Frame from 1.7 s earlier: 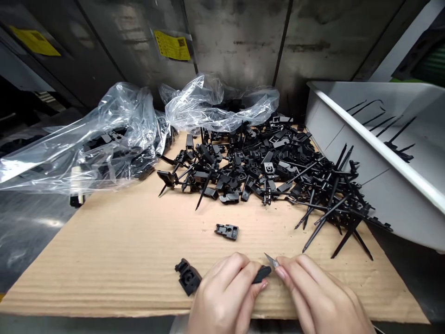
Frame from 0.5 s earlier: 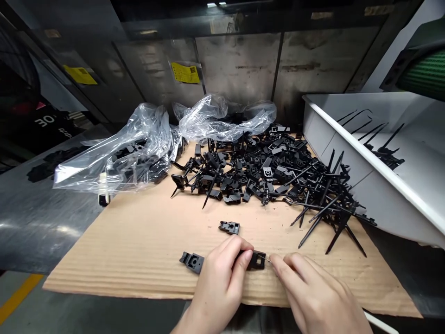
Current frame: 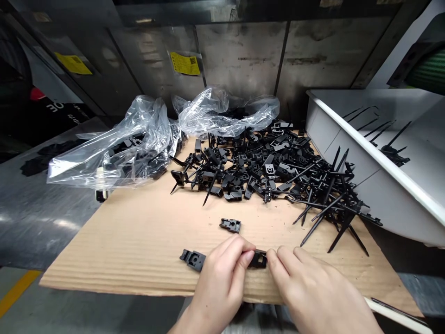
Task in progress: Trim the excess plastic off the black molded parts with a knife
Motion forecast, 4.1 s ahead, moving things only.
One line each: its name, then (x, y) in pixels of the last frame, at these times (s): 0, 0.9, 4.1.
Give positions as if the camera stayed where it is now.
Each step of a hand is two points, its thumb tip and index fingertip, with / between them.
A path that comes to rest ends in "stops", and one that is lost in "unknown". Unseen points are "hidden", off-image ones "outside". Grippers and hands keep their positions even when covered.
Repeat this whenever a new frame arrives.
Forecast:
craft knife with white handle: (379, 308) (370, 304) (279, 261)
black molded plastic clip: (257, 259) (258, 259) (271, 280)
left hand: (249, 251)/(256, 263) (250, 249)/(256, 263) (265, 278)/(274, 289)
right hand: (302, 279)/(274, 263) (291, 277)/(271, 263) (291, 282)/(278, 263)

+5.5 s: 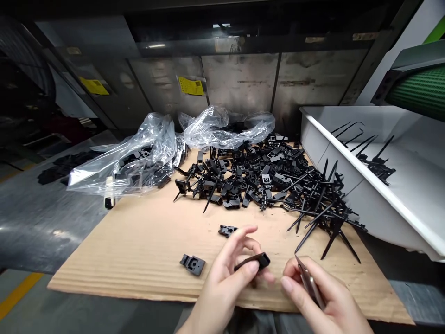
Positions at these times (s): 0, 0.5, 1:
black molded plastic clip: (254, 263) (256, 267) (267, 271)
left hand: (257, 257)/(256, 234) (260, 244)/(252, 240) (259, 256)/(254, 243)
right hand: (281, 274)/(281, 286) (274, 279)/(269, 272) (282, 275)/(290, 282)

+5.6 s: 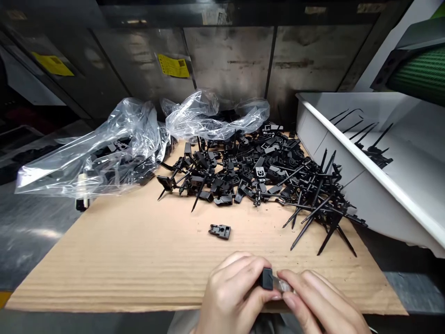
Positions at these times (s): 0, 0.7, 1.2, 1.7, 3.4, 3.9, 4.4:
craft knife with white handle: hidden (299, 270) (284, 272) (279, 279) hidden hidden hidden
black molded plastic clip: (266, 278) (265, 282) (265, 285) (263, 281) (263, 281) (264, 291) (268, 282)
left hand: (280, 287)/(275, 279) (272, 285)/(276, 279) (271, 286)/(277, 283) (274, 286)/(274, 280) (276, 290)/(279, 279) (273, 300)/(279, 297) (264, 282)/(280, 279)

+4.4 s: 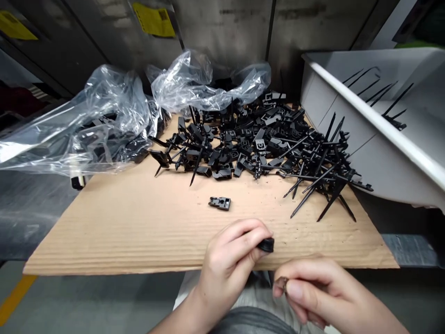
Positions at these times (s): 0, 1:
left hand: (262, 245)/(278, 242) (267, 260)/(276, 254)

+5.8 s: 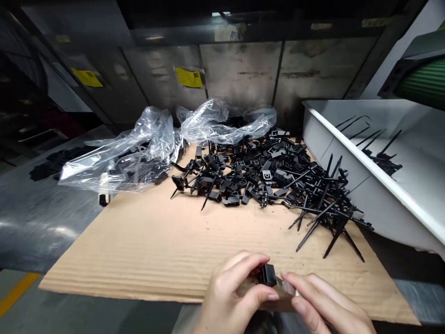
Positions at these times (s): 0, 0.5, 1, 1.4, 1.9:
left hand: (278, 293)/(271, 267) (269, 283)/(275, 272) (266, 287)/(274, 270) (269, 285)/(274, 268) (271, 283)/(273, 270)

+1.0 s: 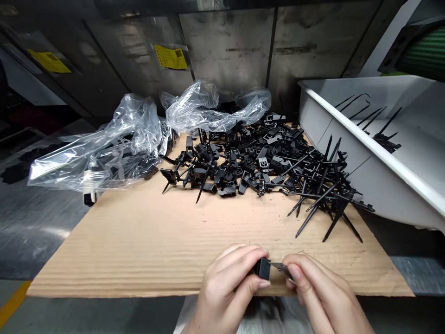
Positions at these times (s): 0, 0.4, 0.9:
right hand: (294, 272)/(285, 285) (285, 271)/(277, 288) (281, 272)/(286, 299)

